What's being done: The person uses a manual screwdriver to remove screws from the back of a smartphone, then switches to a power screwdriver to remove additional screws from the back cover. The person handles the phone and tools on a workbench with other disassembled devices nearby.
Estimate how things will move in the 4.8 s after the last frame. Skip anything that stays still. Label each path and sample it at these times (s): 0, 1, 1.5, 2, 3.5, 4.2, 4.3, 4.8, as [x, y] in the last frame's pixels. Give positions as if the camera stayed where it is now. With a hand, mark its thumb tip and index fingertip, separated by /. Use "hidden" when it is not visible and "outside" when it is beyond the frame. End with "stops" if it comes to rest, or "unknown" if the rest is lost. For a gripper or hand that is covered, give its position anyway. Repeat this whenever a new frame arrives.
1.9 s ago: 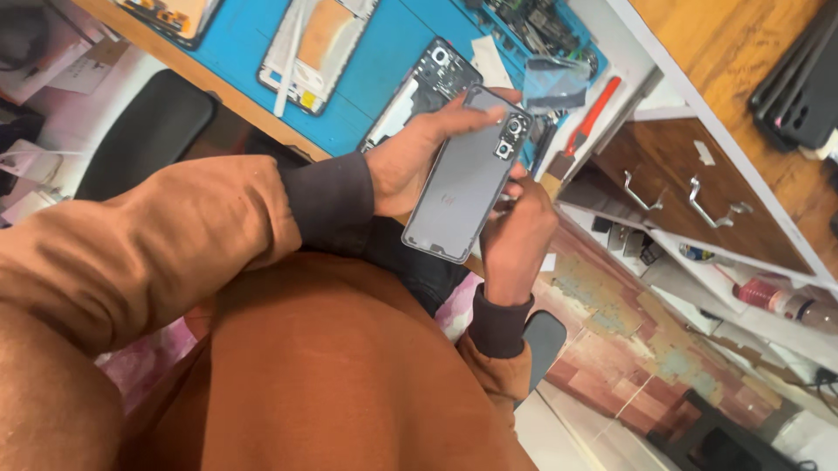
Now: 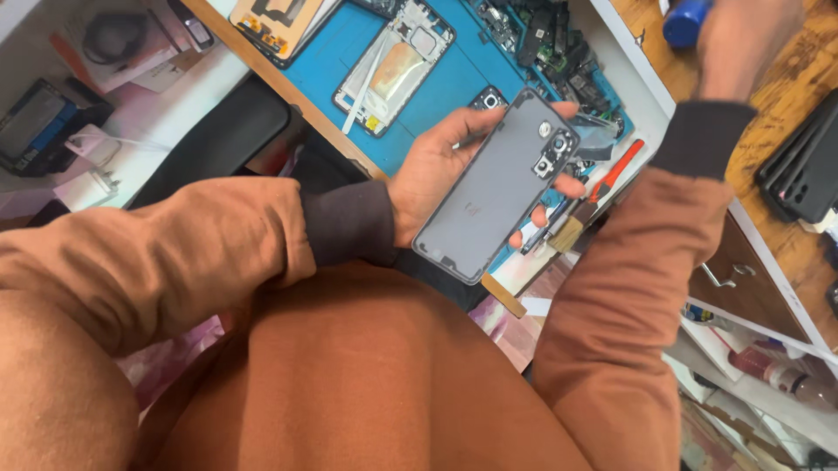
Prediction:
gray smartphone back cover: [495, 187] [545, 245] [530, 129] [553, 125] [547, 111] [566, 116] [563, 113] [554, 115]
blue and yellow power screwdriver: [686, 21] [663, 267] [604, 296] [479, 345] [476, 363] stops
left hand: [500, 110]/[578, 110] [500, 73]/[588, 180] [531, 71]/[605, 113] [553, 56]/[664, 70] [553, 39]/[675, 34] [570, 109]/[661, 55] [565, 108]/[661, 51] [556, 91]/[653, 43]
right hand: outside [625, 245]/[670, 229] [607, 269]/[617, 239] [476, 343]/[468, 282] [472, 359]/[459, 302] stops

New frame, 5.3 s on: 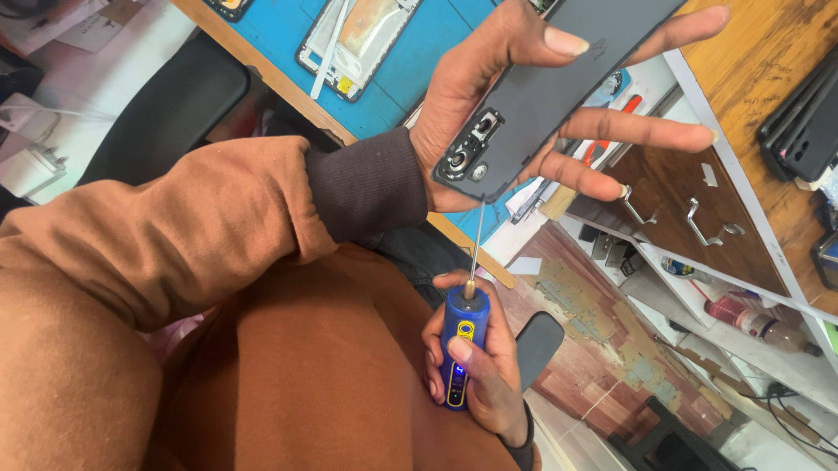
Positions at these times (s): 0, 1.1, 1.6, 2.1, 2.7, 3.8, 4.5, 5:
gray smartphone back cover: [555, 76] [549, 75] [553, 81] [550, 80] [564, 88] [593, 111] [597, 121] [596, 127]
blue and yellow power screwdriver: [463, 341] [470, 336] [462, 337] [471, 333] [492, 337] [491, 340] [487, 337] [496, 325]
left hand: [559, 47]/outside [562, 50]/outside [562, 51]/outside [553, 37]/[665, 10] [575, 42]/[682, 27] [599, 67]/[699, 44] [599, 85]/[693, 68] [592, 95]/[682, 82]
right hand: [455, 339]/[444, 281] [462, 334]/[453, 277] [452, 337]/[447, 279] [461, 329]/[459, 273] [484, 332]/[484, 273] [486, 333]/[484, 276] [486, 328]/[485, 273] [494, 312]/[490, 262]

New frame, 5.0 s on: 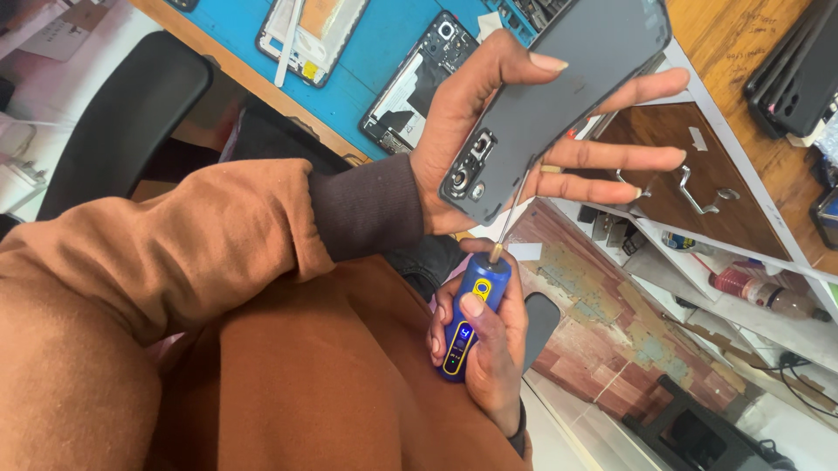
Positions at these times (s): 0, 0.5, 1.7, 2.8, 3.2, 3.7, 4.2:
gray smartphone back cover: [555, 99] [552, 90] [568, 116] [525, 103] [523, 98] [520, 96] [504, 88]
blue and yellow power screwdriver: [477, 311] [471, 315] [502, 318] [483, 300] [487, 303] [480, 276] [478, 272]
left hand: [542, 64]/[640, 46] [535, 57]/[631, 53] [572, 81]/[638, 112] [538, 85]/[620, 64] [528, 114]/[594, 58] [524, 172]/[567, 119] [524, 162]/[547, 118]
right hand: [472, 298]/[470, 249] [468, 303]/[468, 254] [494, 308]/[507, 253] [476, 286]/[479, 239] [483, 289]/[480, 235] [473, 262]/[478, 220] [466, 261]/[477, 220]

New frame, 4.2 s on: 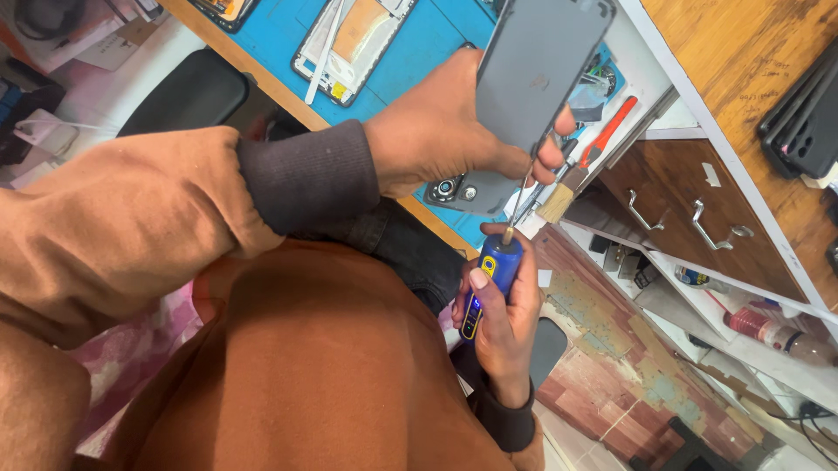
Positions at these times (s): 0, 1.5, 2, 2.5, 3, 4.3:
gray smartphone back cover: [521, 101] [524, 127] [516, 142] [510, 155] [511, 147] [503, 149]
blue and yellow power screwdriver: [490, 283] [502, 284] [507, 291] [501, 295] [504, 284] [513, 282]
left hand: [540, 173]/[564, 131] [542, 148]/[560, 156] [530, 164]/[542, 163] [529, 171]/[550, 175] [531, 167]/[553, 164] [529, 178]/[556, 141]
right hand: [478, 271]/[489, 231] [491, 271]/[506, 226] [489, 280]/[510, 235] [488, 287]/[499, 235] [491, 272]/[506, 222] [494, 264]/[518, 221]

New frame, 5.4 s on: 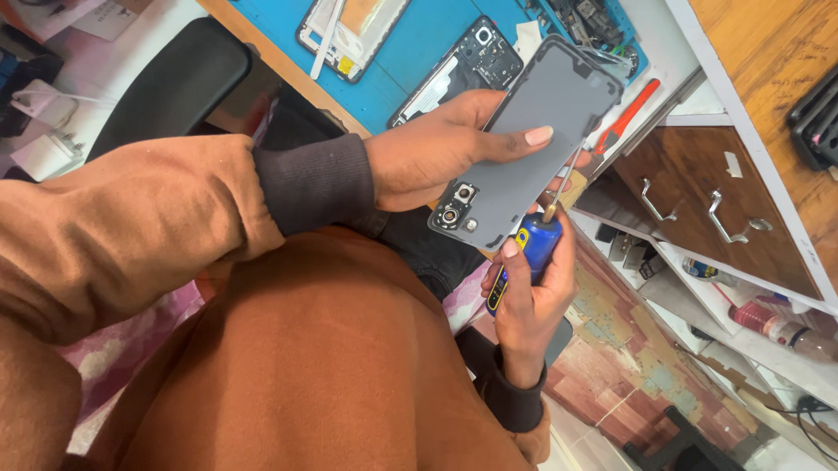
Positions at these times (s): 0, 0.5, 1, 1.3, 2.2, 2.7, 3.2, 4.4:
gray smartphone back cover: [526, 144] [519, 149] [509, 166] [499, 179] [479, 200] [456, 175] [474, 196] [488, 168]
blue and yellow power screwdriver: [525, 256] [524, 258] [526, 259] [526, 262] [534, 274] [540, 308] [515, 286] [509, 272]
left hand: [544, 135]/[562, 141] [531, 132]/[549, 154] [526, 148]/[546, 163] [521, 163]/[539, 176] [509, 192]/[541, 161] [522, 158]/[545, 149] [540, 177]/[582, 163] [558, 169]/[589, 131]
right hand: [510, 238]/[540, 198] [510, 241]/[539, 205] [507, 244]/[543, 210] [504, 249]/[538, 218] [510, 259]/[540, 227] [529, 300]/[544, 253] [503, 274]/[514, 236] [506, 260]/[508, 219]

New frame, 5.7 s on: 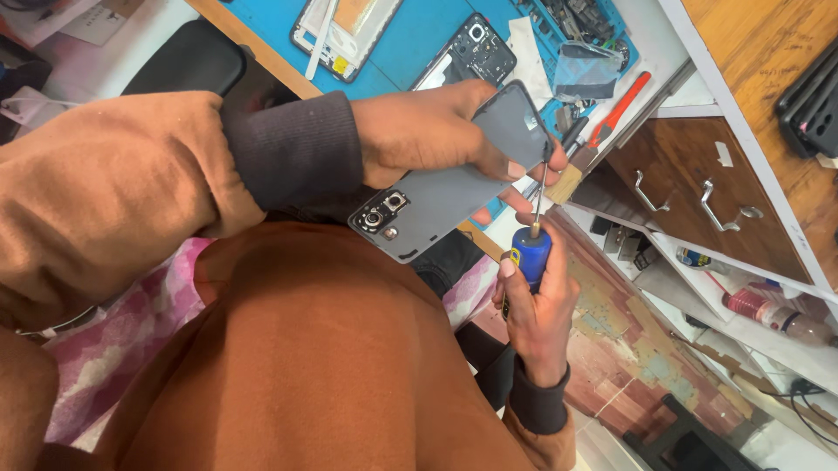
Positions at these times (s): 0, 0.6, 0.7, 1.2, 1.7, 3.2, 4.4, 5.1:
gray smartphone back cover: [452, 173] [440, 172] [439, 164] [452, 176] [450, 179] hidden [488, 306] [494, 251]
blue and yellow power screwdriver: [526, 264] [540, 266] [550, 275] [518, 273] [534, 270] [576, 409] [598, 355] [562, 392]
left hand: [517, 171]/[534, 140] [507, 166]/[536, 145] [507, 168]/[537, 147] [512, 176]/[545, 161] [512, 175]/[545, 137] [541, 333]/[546, 312] [577, 312]/[547, 309] [558, 236]/[579, 229]
right hand: [505, 256]/[525, 220] [520, 260]/[542, 224] [523, 265]/[545, 225] [501, 263]/[521, 227] [514, 260]/[536, 224] [577, 368]/[562, 389] [576, 314]/[588, 321] [590, 368]/[576, 299]

